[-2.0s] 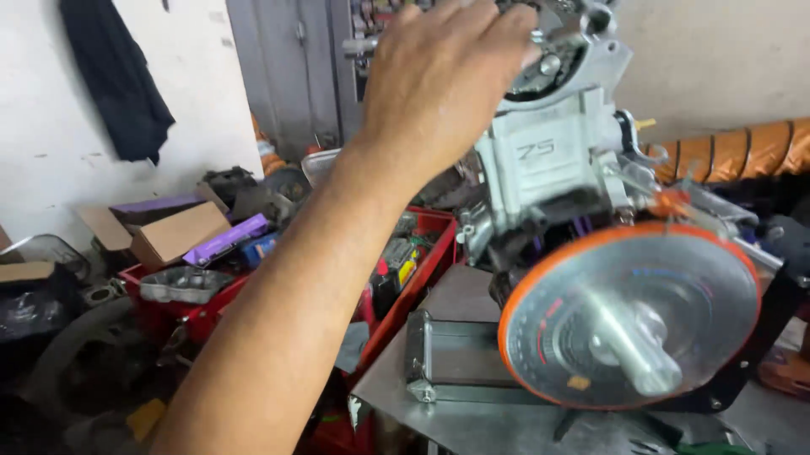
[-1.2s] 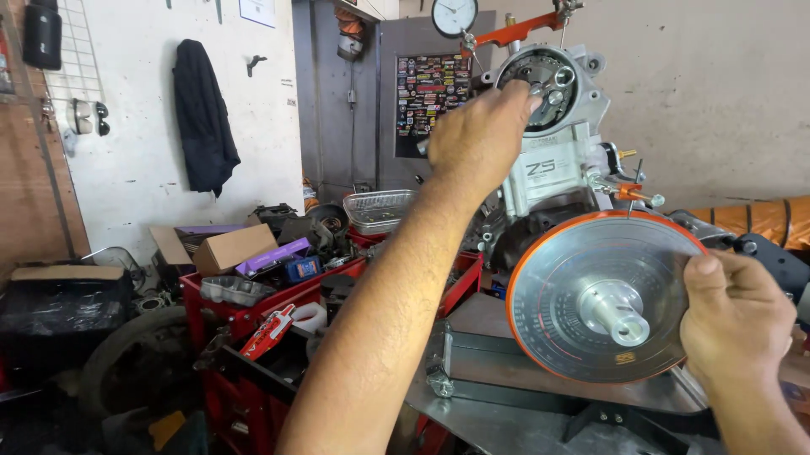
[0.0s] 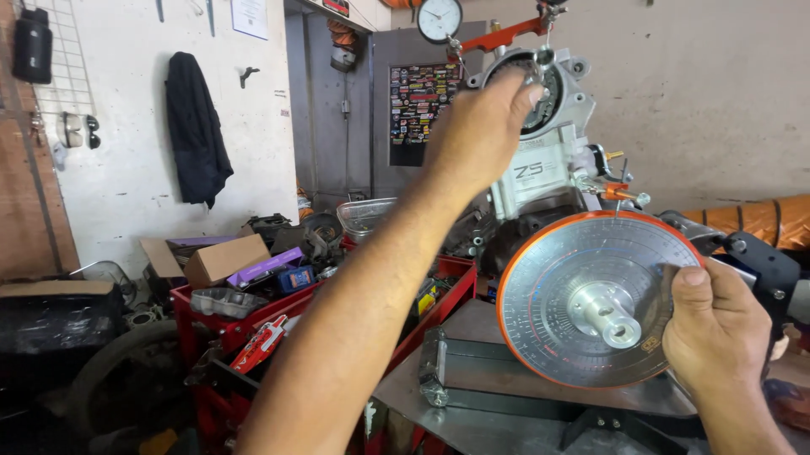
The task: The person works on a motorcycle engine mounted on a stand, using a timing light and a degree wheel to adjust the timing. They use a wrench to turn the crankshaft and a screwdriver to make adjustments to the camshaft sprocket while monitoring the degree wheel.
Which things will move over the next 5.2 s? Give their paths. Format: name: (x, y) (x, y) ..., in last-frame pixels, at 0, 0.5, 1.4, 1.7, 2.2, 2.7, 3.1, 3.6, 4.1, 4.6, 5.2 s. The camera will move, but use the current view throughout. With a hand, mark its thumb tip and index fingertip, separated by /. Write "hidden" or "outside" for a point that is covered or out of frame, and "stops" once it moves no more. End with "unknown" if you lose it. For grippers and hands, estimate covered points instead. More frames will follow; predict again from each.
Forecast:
chrome T-handle socket wrench: (526, 81) (546, 82) (523, 87) (529, 89) (531, 89) (529, 90) (528, 90) (530, 89) (528, 90) stops
left hand: (537, 93)/(524, 107) (542, 95)/(510, 105) (530, 107)/(503, 89) (534, 106)/(500, 95) (539, 105)/(499, 100) stops
right hand: (689, 264)/(678, 260) (687, 263)/(680, 254) (701, 259)/(683, 279) (702, 249)/(685, 261) (708, 262)/(675, 265) (700, 247)/(669, 253) (694, 242)/(657, 239) (694, 245)/(666, 236) (693, 245)/(668, 236) (693, 245)/(674, 240) (688, 244)/(675, 255)

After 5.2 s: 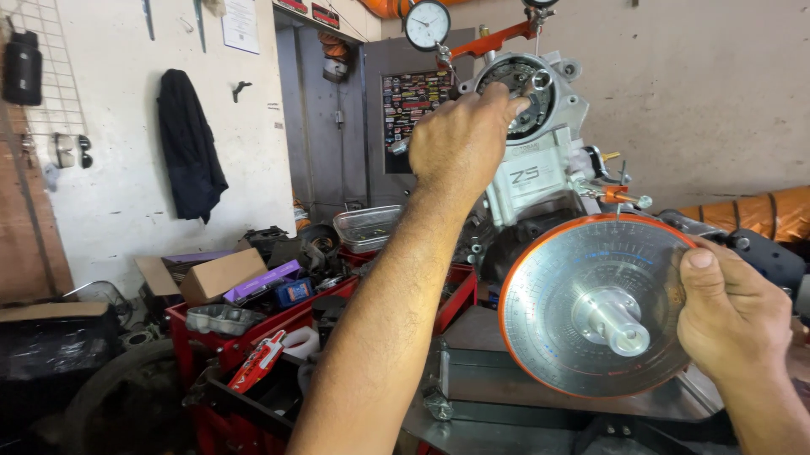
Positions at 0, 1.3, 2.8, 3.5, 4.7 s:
chrome T-handle socket wrench: (518, 97) (501, 90) stops
right hand: (695, 247)/(682, 259) (698, 249)/(671, 235) (674, 232)/(650, 223) stops

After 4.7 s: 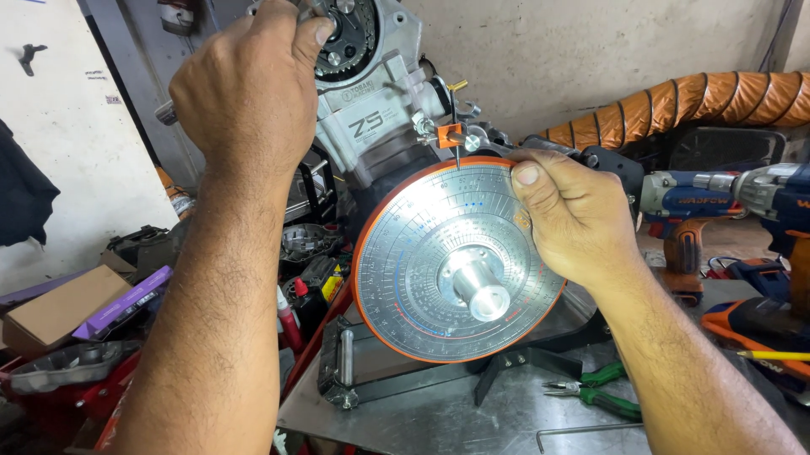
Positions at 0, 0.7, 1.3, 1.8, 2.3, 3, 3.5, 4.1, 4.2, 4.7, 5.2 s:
chrome T-handle socket wrench: (294, 15) (295, 14) (297, 14) hidden hidden (311, 15) (309, 12) (297, 8) (298, 8) (301, 9) (306, 12)
steel Allen key: (591, 427) (591, 427) (591, 427) hidden hidden hidden hidden (614, 190) stops
right hand: (521, 170)/(500, 168) (523, 169)/(502, 169) (522, 169)/(502, 171) (531, 167)/(533, 202) (578, 423)/(560, 412) (544, 417)/(562, 416) (627, 252)/(617, 243) (554, 182)/(542, 201) stops

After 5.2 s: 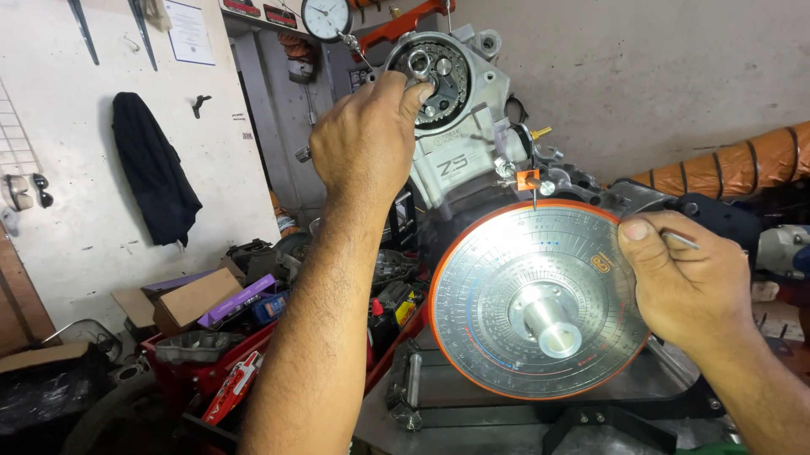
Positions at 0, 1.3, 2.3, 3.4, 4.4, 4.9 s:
chrome T-handle socket wrench: (410, 81) (414, 82) (413, 83) (409, 79) (396, 36) (389, 42)
left hand: (432, 90)/(393, 106) (434, 89)/(396, 106) (434, 89)/(397, 102) (431, 84)/(399, 99) (382, 19)/(379, 61) (391, 21)/(373, 69)

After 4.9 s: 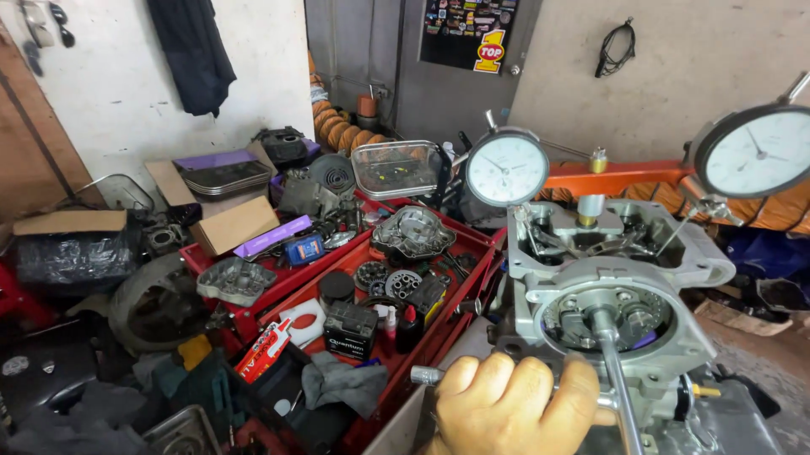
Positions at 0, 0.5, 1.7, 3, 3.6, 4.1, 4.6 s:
steel Allen key: hidden outside (663, 374) outside (622, 299) (634, 308) (645, 317)
left hand: (637, 405)/(566, 366) (615, 412)/(571, 367) (601, 390)/(568, 363) (605, 395)/(569, 365) (604, 386)/(569, 360) (602, 393)/(569, 361) (604, 397)/(570, 362)

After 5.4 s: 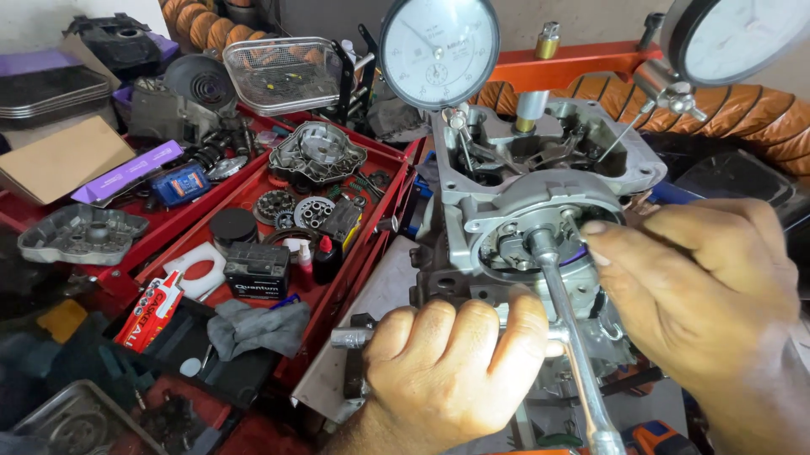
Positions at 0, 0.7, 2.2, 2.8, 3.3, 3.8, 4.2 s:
chrome T-handle socket wrench: (564, 332) (556, 329) (562, 330) (597, 330) outside outside outside
steel Allen key: (577, 233) (570, 226) (596, 232) (732, 246) (593, 425) outside hidden
left hand: (568, 336)/(521, 299) (550, 329)/(516, 301) (563, 322)/(518, 298) (597, 318)/(546, 287) outside outside outside
right hand: (594, 240)/(599, 228) (599, 252)/(585, 222) (602, 228)/(648, 233) (683, 272)/(684, 251) outside outside outside/(674, 429)

